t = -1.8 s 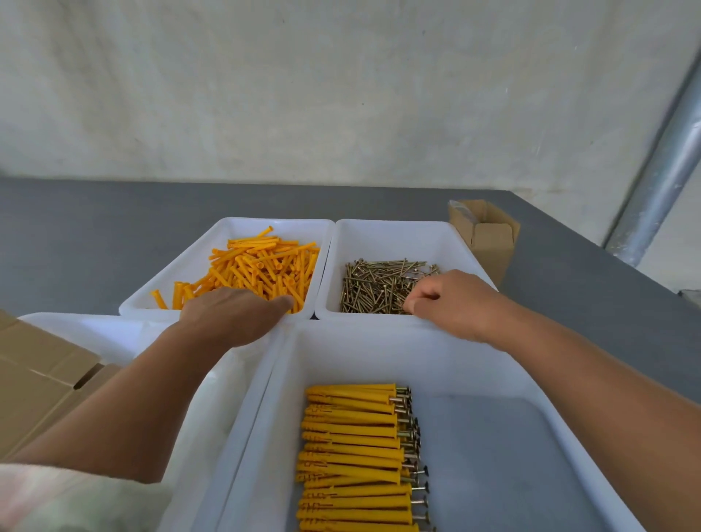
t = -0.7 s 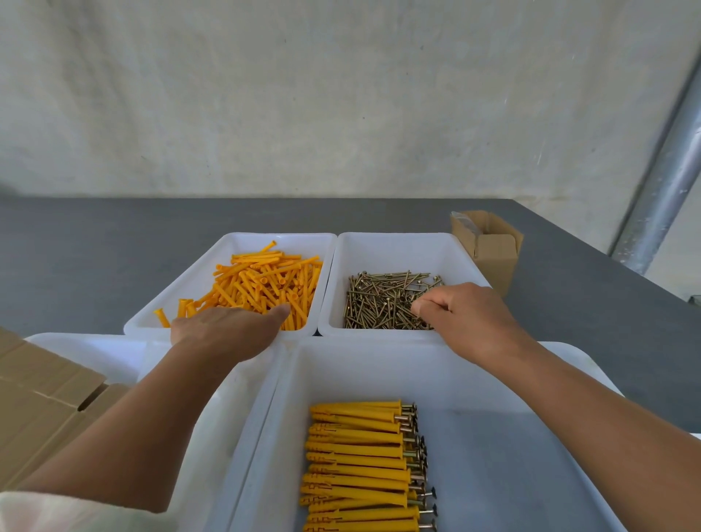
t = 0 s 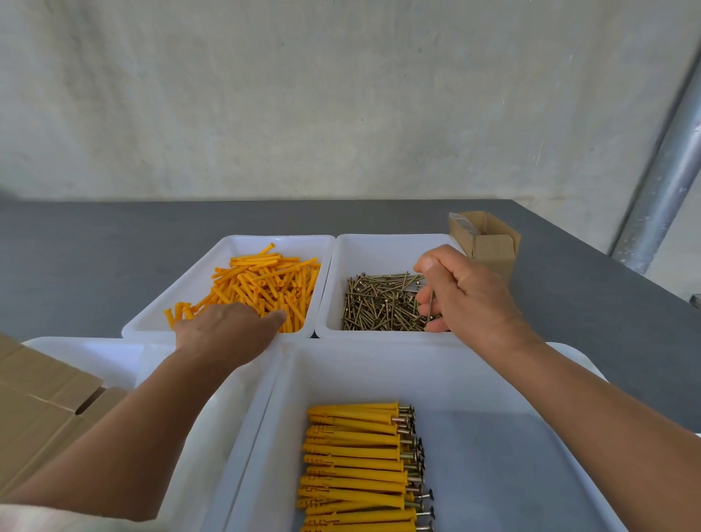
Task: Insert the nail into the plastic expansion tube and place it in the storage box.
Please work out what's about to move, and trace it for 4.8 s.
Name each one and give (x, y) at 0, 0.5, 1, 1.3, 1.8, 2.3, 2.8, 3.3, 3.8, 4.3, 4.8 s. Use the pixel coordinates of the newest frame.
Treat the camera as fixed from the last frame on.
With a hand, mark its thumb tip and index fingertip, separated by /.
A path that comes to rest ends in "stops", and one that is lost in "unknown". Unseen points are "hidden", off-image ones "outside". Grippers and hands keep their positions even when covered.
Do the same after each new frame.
yellow plastic expansion tube: hidden hidden (282, 253) (300, 274) (309, 280) (322, 288) (335, 298) (340, 303) (342, 307) (341, 385) (341, 405)
brass-coloured metal nail: (432, 304) (429, 288) (426, 273) (409, 262) (368, 322) (371, 326) hidden hidden hidden hidden hidden
left hand: (279, 306)/(248, 344) (282, 312)/(279, 302) (293, 262)/(293, 257) (291, 255)/(295, 254) (298, 260)/(301, 262) (313, 269)/(313, 274) (328, 280)/(328, 281) (341, 292)/(337, 290) (350, 302)/(344, 298) (309, 280)/(299, 288) (267, 290)/(244, 305)
right hand: (424, 261)/(412, 275) (413, 274)/(407, 253) (418, 277)/(401, 279) (401, 264)/(384, 260) (362, 328)/(352, 340) (363, 334)/(357, 346) (363, 331)/(356, 331) (354, 332)/(352, 340) (360, 324)/(358, 338) (365, 378)/(363, 389) (360, 388)/(364, 397)

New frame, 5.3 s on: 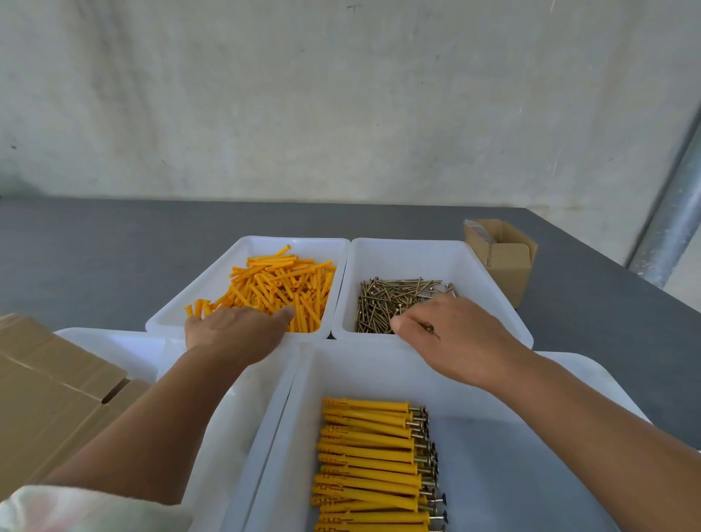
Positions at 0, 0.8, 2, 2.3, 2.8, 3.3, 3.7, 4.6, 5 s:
yellow plastic expansion tube: hidden hidden (316, 291) (318, 294) (319, 293) (333, 293) (337, 293) (356, 377) (360, 398)
brass-coloured metal nail: hidden hidden (374, 303) (361, 323) (366, 328) (376, 329) (380, 326) hidden hidden
left hand: (290, 303)/(256, 329) (269, 316)/(258, 339) (318, 272)/(291, 254) (319, 272)/(298, 260) (319, 270)/(297, 257) (329, 271)/(308, 254) (337, 274)/(311, 257) (338, 275)/(315, 277) (309, 286)/(294, 278)
right hand: (393, 315)/(413, 347) (406, 300)/(398, 303) (387, 324)/(363, 280) (378, 340)/(349, 312) (382, 342)/(354, 315) (383, 339)/(361, 309) (387, 330)/(366, 309) (385, 375)/(373, 377) (398, 388)/(390, 399)

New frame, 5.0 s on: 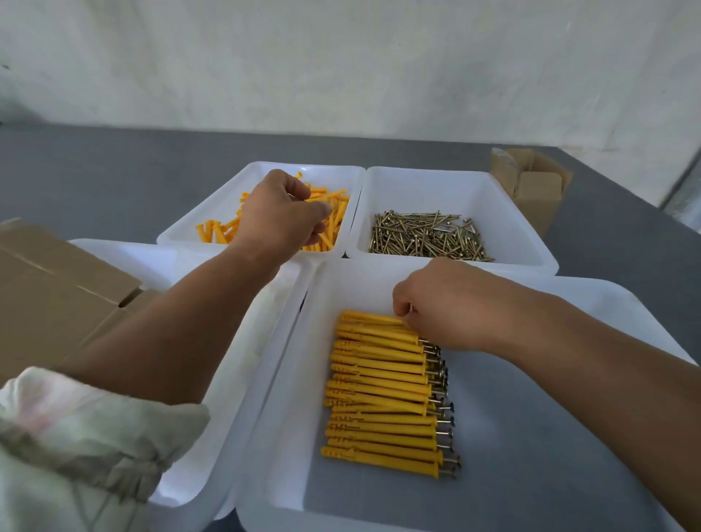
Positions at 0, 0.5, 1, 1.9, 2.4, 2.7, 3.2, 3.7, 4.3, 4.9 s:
brass-coloured metal nail: hidden hidden hidden hidden hidden hidden hidden hidden (430, 236) (430, 196)
left hand: (324, 204)/(308, 194) (316, 215)/(309, 204) (318, 216)/(311, 207) (311, 228)/(280, 238) (316, 233)/(275, 234) (315, 233)/(279, 235) (310, 232)/(281, 237) (303, 235)/(282, 244) (301, 236)/(290, 258) (339, 200)/(354, 194)
right hand: (414, 308)/(404, 319) (391, 330)/(404, 339) (388, 355)/(394, 360) (413, 223)/(449, 253) (440, 240)/(445, 250) (442, 242)/(440, 263) (440, 241)/(448, 262) (458, 244)/(439, 251) (455, 229)/(428, 238) (444, 215)/(427, 214)

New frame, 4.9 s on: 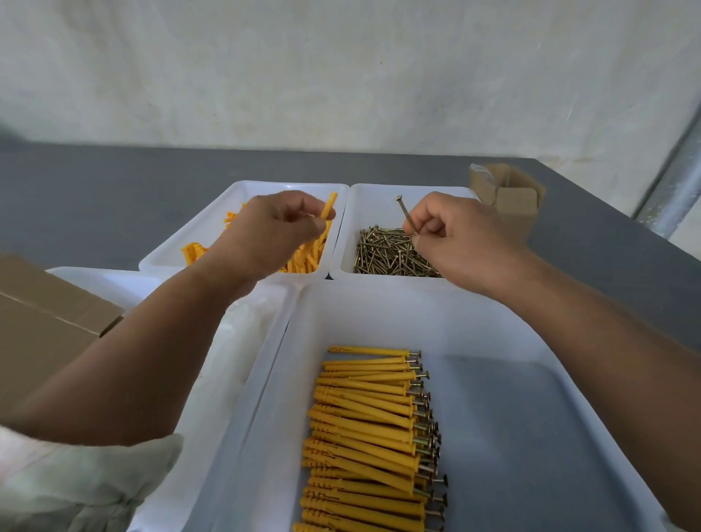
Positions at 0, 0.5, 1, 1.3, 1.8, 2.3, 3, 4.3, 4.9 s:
yellow plastic expansion tube: (328, 208) (337, 251) (344, 247) (345, 241) (333, 229) (343, 234) (362, 255) hidden hidden
brass-coloured metal nail: (409, 217) (404, 230) (404, 226) (407, 220) (392, 216) (385, 232) hidden hidden hidden
left hand: (321, 222)/(334, 217) (329, 238)/(327, 224) (330, 238)/(333, 239) (328, 236)/(330, 236) (316, 228)/(319, 228) (325, 231)/(326, 229) (346, 235)/(335, 234) (305, 250)/(266, 274) (310, 253)/(266, 273)
right hand: (423, 235)/(406, 235) (398, 230)/(403, 190) (409, 212)/(419, 194) (422, 198)/(430, 189) (418, 199)/(415, 208) (396, 225)/(399, 235) (378, 263)/(380, 269) (380, 303)/(397, 317) (410, 255)/(427, 274)

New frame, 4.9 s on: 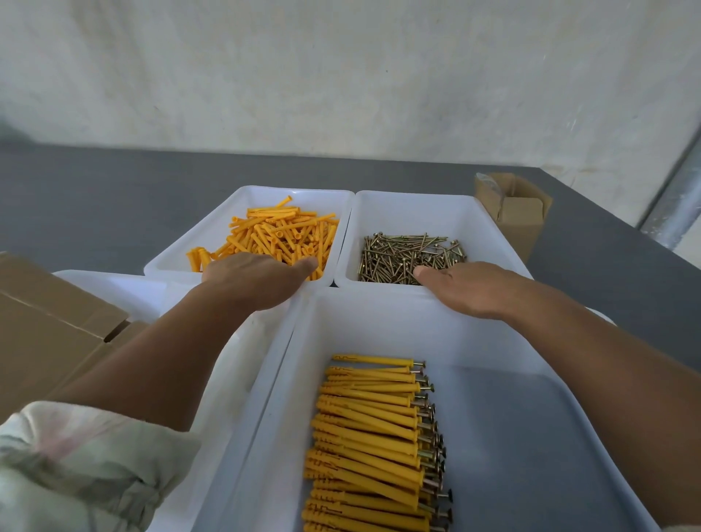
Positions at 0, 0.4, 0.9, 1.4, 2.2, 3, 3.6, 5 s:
yellow plastic expansion tube: hidden hidden hidden hidden (312, 202) (385, 319) (358, 268) (360, 271)
brass-coloured metal nail: hidden hidden hidden hidden hidden (412, 245) (413, 237) (406, 319)
left hand: (315, 260)/(270, 278) (309, 258)/(271, 288) (300, 259)/(273, 288) (295, 261)/(297, 272) (309, 202)/(328, 199) (388, 271)/(394, 270) (345, 235)/(347, 235) (340, 236)/(341, 237)
right hand: (415, 263)/(432, 282) (415, 263)/(419, 269) (416, 261)/(414, 275) (424, 265)/(447, 292) (416, 273)/(424, 283) (431, 203)/(430, 214) (403, 223)/(396, 246) (379, 307)/(372, 303)

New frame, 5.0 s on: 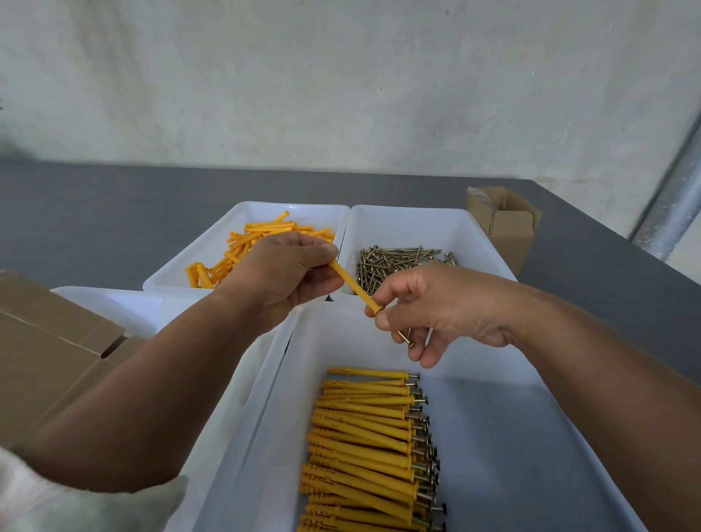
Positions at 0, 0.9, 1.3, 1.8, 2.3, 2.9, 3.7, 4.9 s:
yellow plastic expansion tube: (354, 285) (357, 333) (364, 385) (365, 391) stops
brass-coloured metal nail: (399, 332) (408, 369) hidden hidden hidden hidden hidden hidden
left hand: (334, 251)/(335, 253) (321, 244)/(317, 247) (285, 253)/(273, 267) (291, 271)/(256, 289) (279, 280)/(260, 288) (277, 281)/(259, 292) (274, 280)/(257, 303) (295, 219)/(299, 220)
right hand: (372, 321)/(366, 318) (389, 364)/(390, 363) (399, 400)/(400, 392) (386, 267)/(408, 289) (410, 276)/(427, 306) (410, 278)/(441, 317) (411, 277)/(447, 308) (431, 252)/(434, 233)

